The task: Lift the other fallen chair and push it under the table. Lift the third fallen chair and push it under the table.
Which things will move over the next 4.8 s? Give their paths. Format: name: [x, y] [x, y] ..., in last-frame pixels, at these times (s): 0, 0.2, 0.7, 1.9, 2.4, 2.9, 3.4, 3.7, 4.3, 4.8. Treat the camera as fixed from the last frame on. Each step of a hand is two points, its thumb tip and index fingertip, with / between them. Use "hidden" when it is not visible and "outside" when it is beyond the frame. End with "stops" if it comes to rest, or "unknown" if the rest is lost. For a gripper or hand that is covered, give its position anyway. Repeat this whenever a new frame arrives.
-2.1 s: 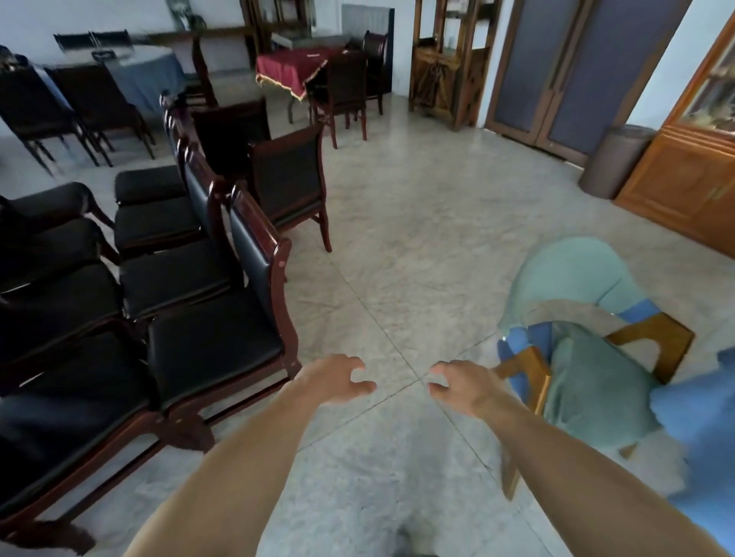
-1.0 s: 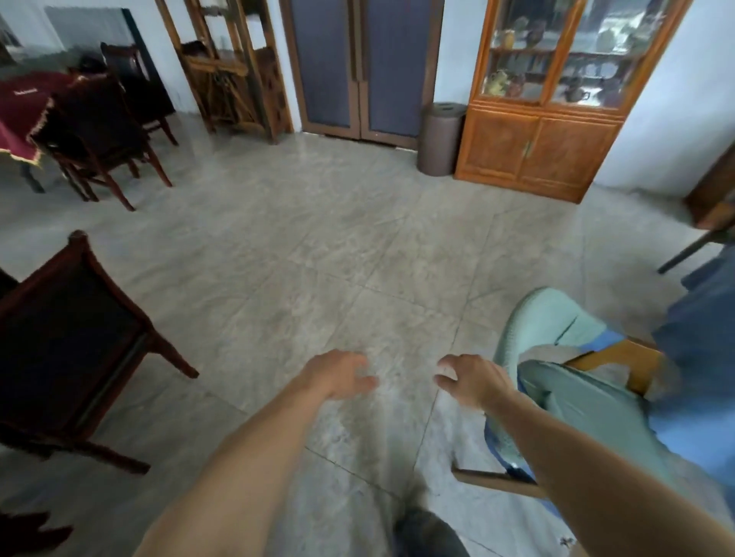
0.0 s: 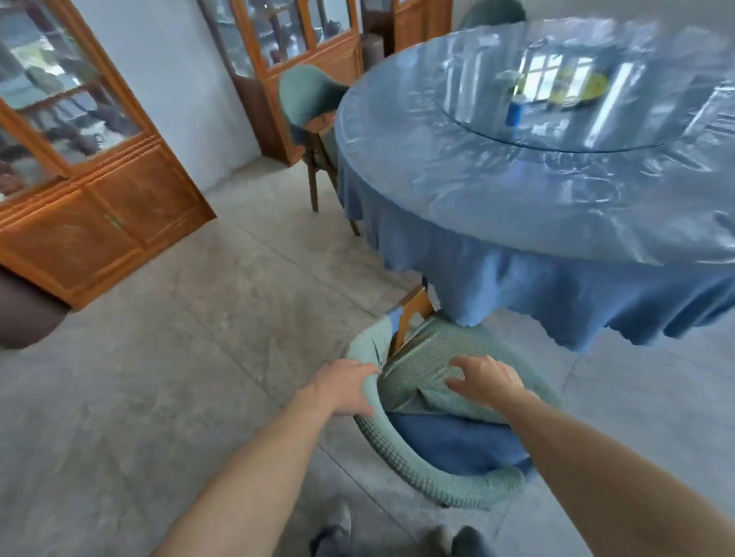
green-covered wooden armchair with blue seat showing: [448, 408] [447, 403] [447, 394] [495, 366] [514, 340] [518, 325] [520, 318] [519, 306] [519, 306] hidden
left hand: [371, 411]/[377, 367] [348, 413]/[368, 374] [356, 419]/[374, 399] [440, 372]/[458, 373] [485, 329]/[504, 330] [497, 312]/[516, 306] [506, 299]/[504, 287] [470, 282]/[461, 276] [277, 228]/[272, 224] [224, 195]/[219, 192]
right hand: [444, 377]/[447, 361] [424, 403]/[437, 388] [380, 464]/[408, 443] [528, 421]/[506, 394] [576, 363]/[549, 347] [579, 332]/[564, 320] [557, 313]/[556, 309] [495, 281]/[495, 276] [303, 223]/[308, 216] [248, 190]/[252, 183]

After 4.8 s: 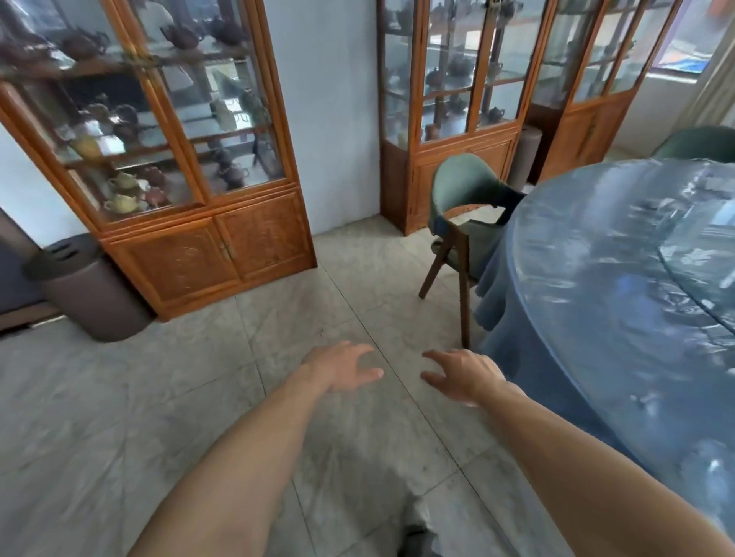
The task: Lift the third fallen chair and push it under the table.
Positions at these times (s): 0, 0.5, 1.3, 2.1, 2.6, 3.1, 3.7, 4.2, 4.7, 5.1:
green-covered wooden armchair: [469, 224] [469, 224] [469, 224] [469, 224] [469, 224] [469, 224] [469, 204] [470, 206] [471, 204] [489, 203]
left hand: [385, 368]/[371, 344] [391, 285]/[379, 278] [355, 219]/[352, 222] [379, 160]/[378, 163] [401, 144]/[404, 146] [427, 134]/[435, 138] [459, 146]/[473, 152] [457, 157]/[463, 166] [459, 161]/[464, 168] [475, 167]/[481, 173]
right hand: [419, 369]/[420, 348] [412, 284]/[413, 280] [372, 206]/[377, 208] [396, 157]/[400, 163] [425, 145]/[430, 151] [446, 138]/[451, 145] [465, 149]/[473, 159] [442, 160]/[451, 171] [440, 173]/[448, 176] [458, 178]/[466, 182]

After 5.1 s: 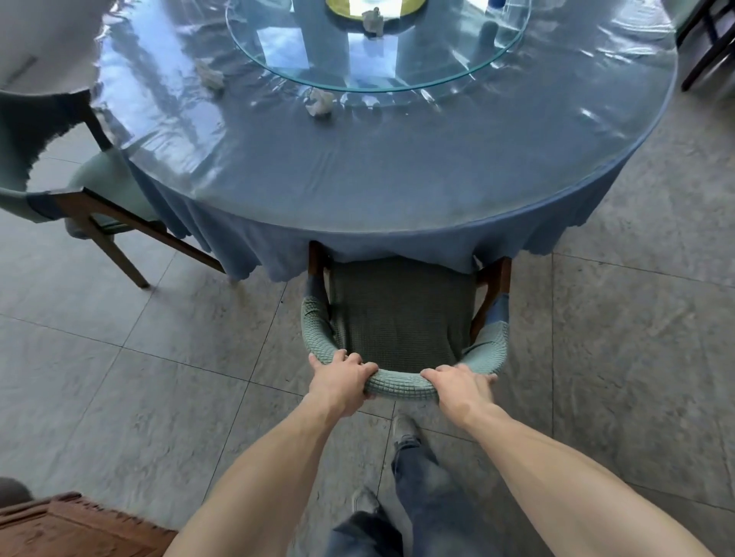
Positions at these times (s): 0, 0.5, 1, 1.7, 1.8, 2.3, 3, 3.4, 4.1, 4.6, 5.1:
green-covered wooden armchair: [404, 324] [411, 289] [410, 279] [290, 239] stops
left hand: [373, 390]/[374, 367] [388, 320]/[391, 304] [379, 300]/[374, 284] [149, 316]/[142, 316] [94, 328]/[91, 328] outside outside outside outside outside outside
right hand: [452, 390]/[427, 377] [461, 319]/[438, 311] [428, 310]/[430, 300] [186, 292]/[197, 286] [129, 298]/[138, 292] outside outside outside outside outside outside

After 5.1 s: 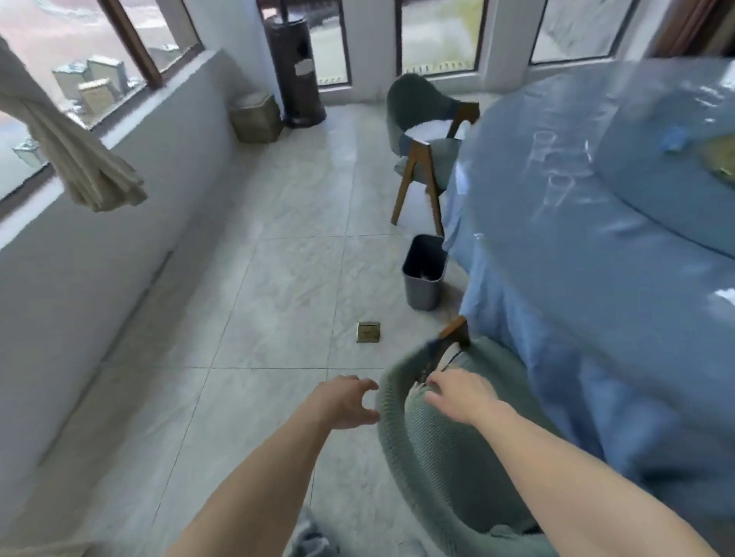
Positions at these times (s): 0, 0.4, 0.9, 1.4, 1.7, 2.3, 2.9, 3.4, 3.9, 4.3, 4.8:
green-covered wooden armchair: [465, 442] [465, 442] [476, 442] [482, 438] [516, 408] [556, 390] [557, 377] [491, 310] stops
left hand: [384, 416]/[382, 385] [398, 412]/[417, 387] [366, 444]/[405, 423] [394, 420]/[413, 418] [439, 382]/[453, 382] [511, 353]/[520, 354] [517, 348]/[529, 335] [455, 295]/[453, 286] [331, 230]/[327, 228] [265, 210]/[263, 210] [278, 165]/[275, 167]
right hand: [428, 389]/[430, 381] [452, 416]/[463, 412] [385, 478]/[419, 466] [419, 475]/[431, 460] [464, 433]/[472, 419] [545, 398]/[553, 385] [539, 365]/[548, 368] [488, 300]/[493, 299] [361, 221]/[368, 221] [294, 191]/[302, 192] [300, 151]/[306, 154]

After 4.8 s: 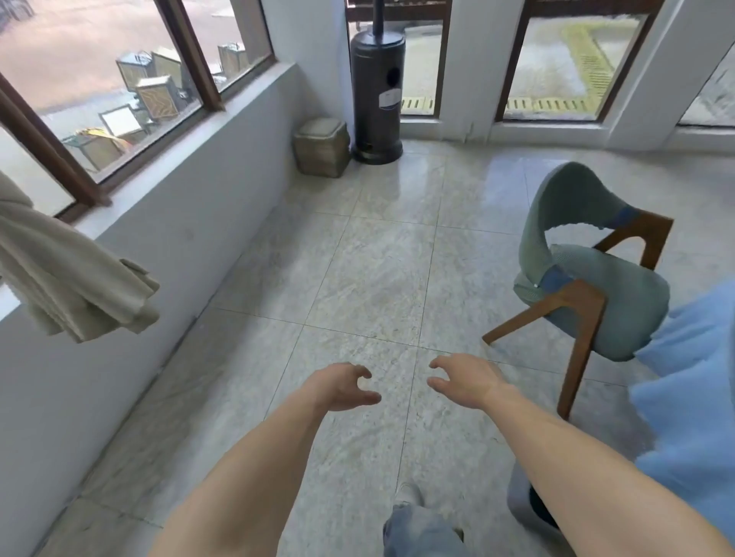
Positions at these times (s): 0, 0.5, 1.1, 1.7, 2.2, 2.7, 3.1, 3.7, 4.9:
green-covered wooden armchair: [588, 270] [588, 270] [588, 270] [588, 270] [588, 270] [588, 270] [587, 256] [577, 261] [681, 284]
left hand: [382, 393]/[369, 371] [411, 278]/[402, 271] [431, 187]/[428, 186] [476, 143]/[476, 143] [531, 126]/[536, 128] [570, 133]/[585, 141] [571, 150]/[585, 159] [556, 172]/[569, 185] [666, 211]/[678, 223]
right hand: [429, 369]/[432, 357] [451, 273]/[453, 270] [469, 181]/[473, 184] [512, 140]/[516, 144] [561, 131]/[566, 138] [589, 142]/[595, 155] [560, 163]/[564, 179] [544, 181]/[549, 196] [654, 224]/[656, 238]

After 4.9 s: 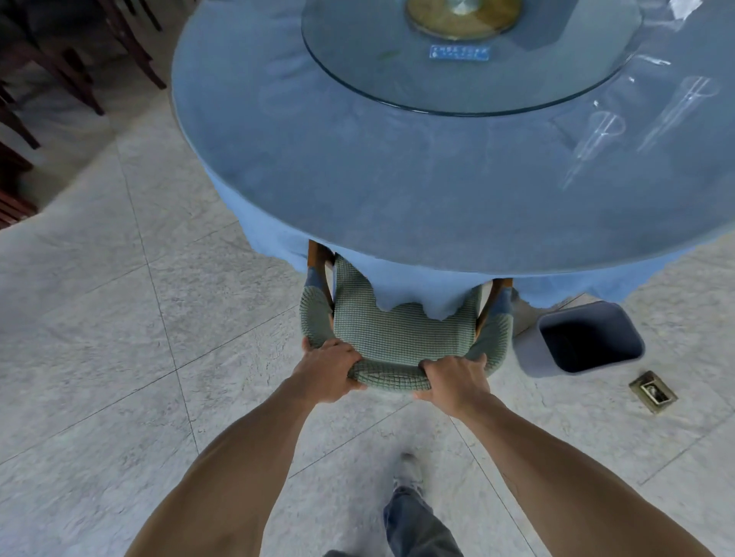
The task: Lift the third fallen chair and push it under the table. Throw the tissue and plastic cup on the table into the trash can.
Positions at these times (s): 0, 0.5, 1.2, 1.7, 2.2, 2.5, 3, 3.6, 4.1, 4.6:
green-covered wooden armchair: [404, 324] [398, 294] [390, 292] [373, 287] stops
clear plastic cup: [601, 132] [601, 132] [601, 132] [601, 132] [601, 132] [601, 132] [601, 132] [601, 132] [605, 127] [618, 123]
clear plastic cup: [693, 95] [693, 95] [693, 95] [693, 95] [693, 95] [693, 95] [693, 95] [693, 95] [693, 95] [709, 101]
left hand: [367, 384]/[363, 360] [363, 319]/[358, 302] [364, 308]/[360, 289] [426, 308]/[419, 306] [587, 316]/[575, 296] [648, 306]/[626, 281] [660, 218]/[631, 204] [636, 118]/[618, 102] [626, 136]/[603, 100] [635, 129]/[617, 102]
right hand: [412, 390]/[430, 376] [402, 327]/[422, 316] [404, 313]/[416, 298] [506, 311]/[508, 314] [706, 349]/[693, 341] outside outside outside [693, 108]/[713, 62] [714, 111]/[708, 85]

